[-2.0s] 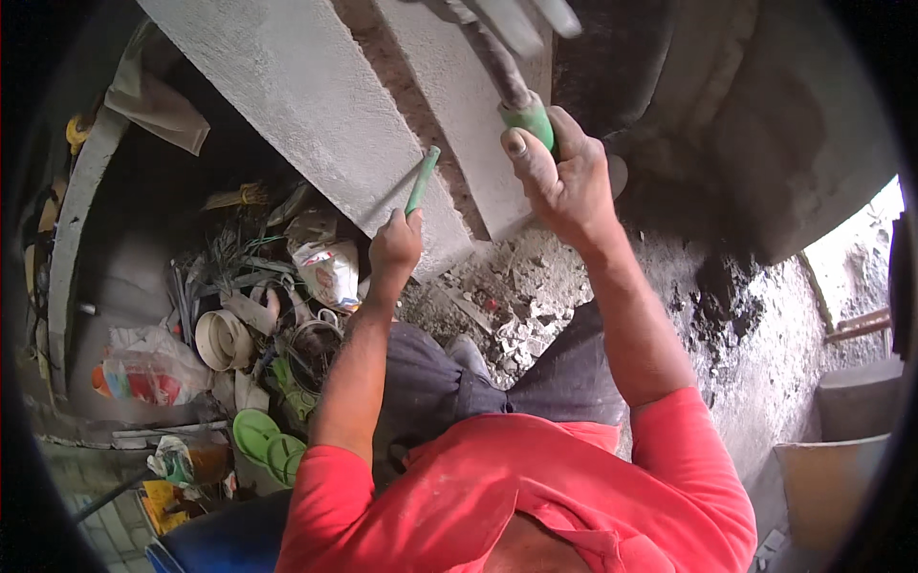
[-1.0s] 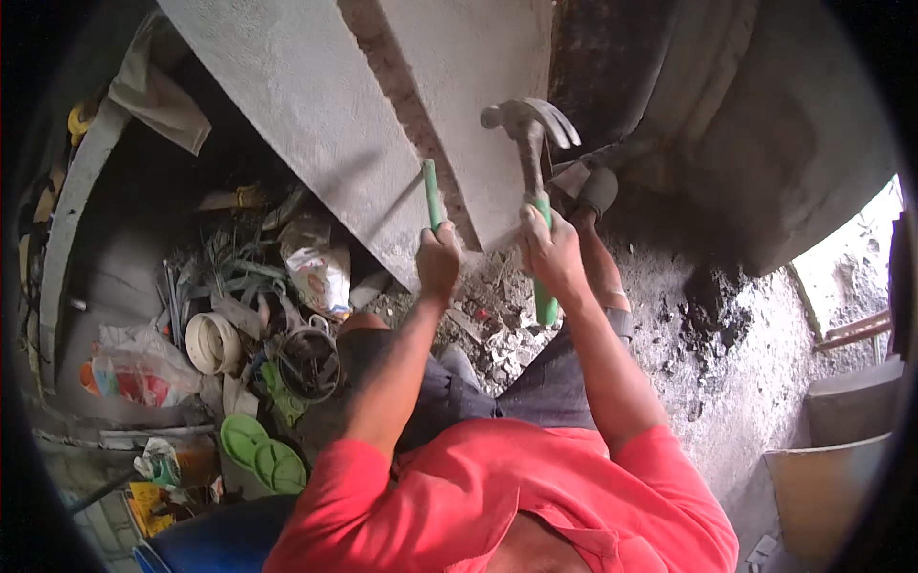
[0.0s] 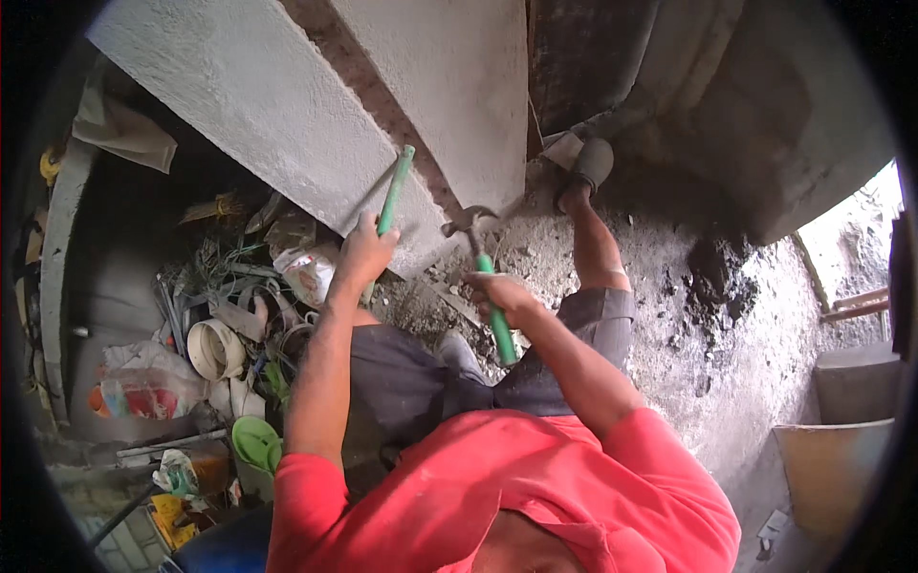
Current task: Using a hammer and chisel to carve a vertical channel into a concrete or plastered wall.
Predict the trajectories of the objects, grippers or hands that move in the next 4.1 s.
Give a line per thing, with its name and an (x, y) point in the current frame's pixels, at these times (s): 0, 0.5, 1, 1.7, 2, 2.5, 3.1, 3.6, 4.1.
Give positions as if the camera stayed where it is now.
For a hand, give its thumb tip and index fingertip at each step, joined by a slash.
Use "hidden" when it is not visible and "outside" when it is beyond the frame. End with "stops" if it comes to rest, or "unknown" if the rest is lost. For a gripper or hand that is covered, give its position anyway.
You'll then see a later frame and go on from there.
claw hammer with green handle: (483, 261) (486, 249) (521, 200) (472, 123) (463, 163) (473, 154) (494, 88) (555, 239) (430, 216)
chisel with green pipe handle: (392, 201) (366, 197) (380, 192) (375, 196) (382, 190) (382, 195) (382, 195) (400, 182) (347, 179)
left hand: (395, 229)/(378, 226) (367, 243)/(353, 252) (371, 229)/(355, 232) (366, 236)/(350, 238) (371, 230)/(354, 230) (371, 234)/(356, 234) (373, 233)/(357, 232) (398, 209)/(388, 225) (367, 217)/(352, 225)
right hand: (472, 269)/(473, 283) (472, 272)/(485, 283) (514, 212)/(517, 232) (425, 152)/(442, 154) (449, 175)/(470, 177) (458, 165)/(479, 169) (472, 107)/(486, 126) (546, 248)/(546, 267) (426, 251)/(437, 255)

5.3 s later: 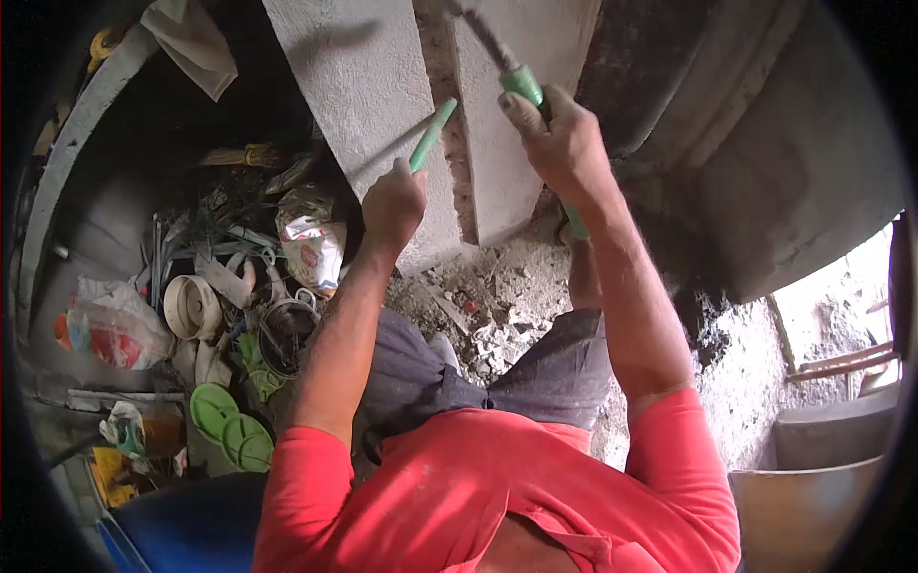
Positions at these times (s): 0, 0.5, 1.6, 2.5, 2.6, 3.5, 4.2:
claw hammer with green handle: (518, 77) (531, 229) (545, 94) (556, 239) (573, 257) (607, 179) (516, 207)
chisel with green pipe handle: (429, 139) (447, 221) (416, 140) (476, 272) (478, 251) (430, 118) (450, 131)
left hand: (424, 170)/(405, 172) (438, 245)/(424, 251) (402, 171)/(381, 173) (466, 292)/(454, 291) (467, 277)/(455, 278) (402, 123)/(376, 127) (413, 138)/(407, 131)
right hand: (508, 102)/(530, 120) (527, 240)/(543, 243) (530, 113)/(540, 124) (547, 245)/(549, 264) (565, 261)/(560, 281) (599, 181)/(577, 198) (505, 208)/(505, 220)

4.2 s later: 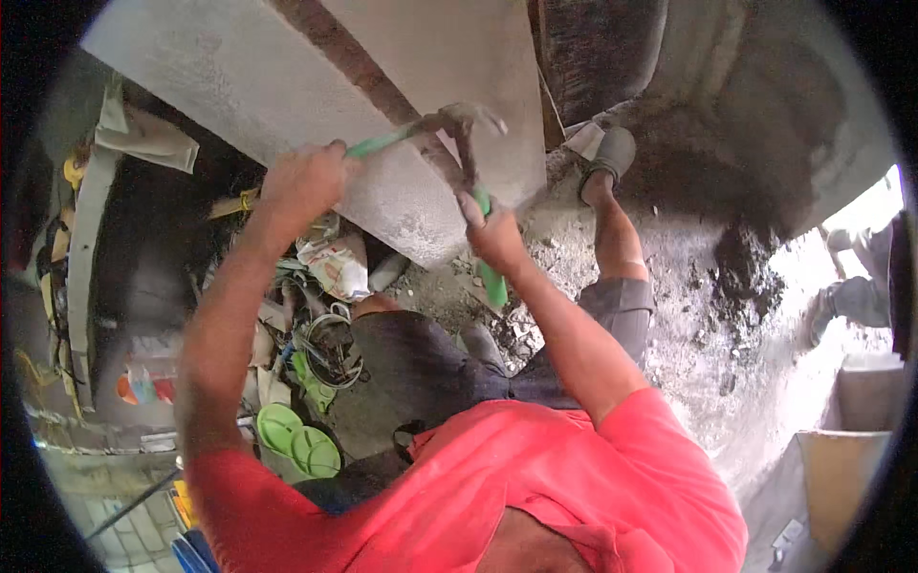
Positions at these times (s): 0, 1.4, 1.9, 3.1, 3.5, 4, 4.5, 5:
claw hammer with green handle: (476, 192) (455, 172) (468, 168) (462, 168) (545, 211) (502, 181) (505, 202) (516, 195)
chisel with green pipe handle: (376, 143) (376, 177) (385, 179) (392, 192) (413, 182) (413, 182) (424, 195) (407, 179)
left hand: (340, 166)/(335, 160) (370, 213)/(364, 221) (377, 214)/(365, 221) (388, 227)/(381, 235) (408, 215)/(399, 223) (411, 216)/(399, 222) (433, 224)/(434, 234) (414, 204)/(422, 220)
right hand: (461, 199)/(473, 207) (443, 187)/(472, 175) (451, 185)/(475, 171) (457, 186)/(489, 177) (520, 221)/(538, 220) (488, 191)/(498, 183) (484, 212)/(504, 206) (505, 201)/(520, 215)

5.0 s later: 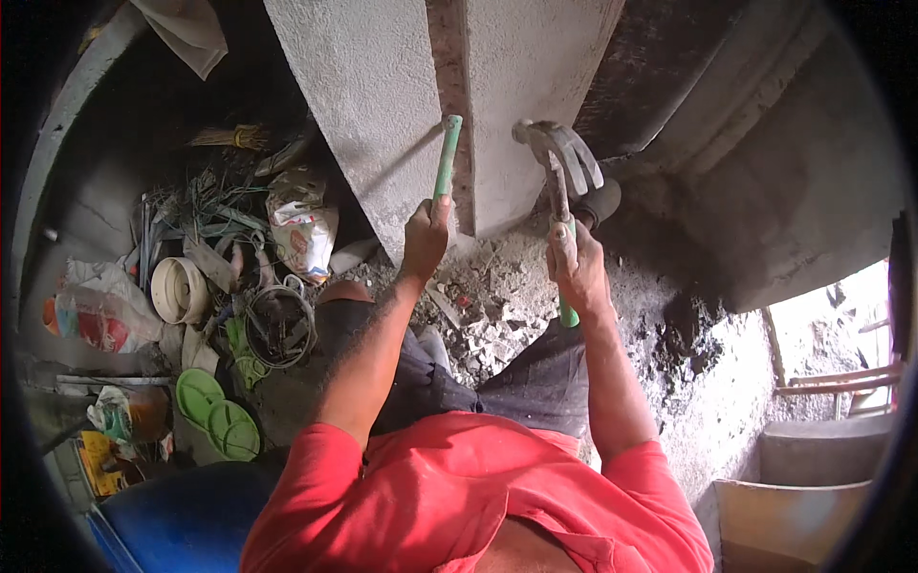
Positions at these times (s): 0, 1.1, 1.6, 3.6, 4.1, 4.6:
claw hammer with green handle: (562, 219) (547, 261) (569, 262) (596, 197) (545, 171) (520, 210)
chisel with green pipe handle: (446, 165) (458, 169) (451, 174) (421, 125) (412, 118) (393, 140)
left hand: (447, 192)/(442, 210) (463, 183)/(472, 212) (438, 203)/(421, 214) (389, 134)/(361, 136) (384, 142)/(360, 136) (377, 170)/(355, 171)
right hand: (556, 221)/(554, 238) (541, 263)/(543, 276) (565, 265)/(555, 282) (596, 200)/(571, 214) (537, 171)/(522, 190) (514, 209)/(507, 228)

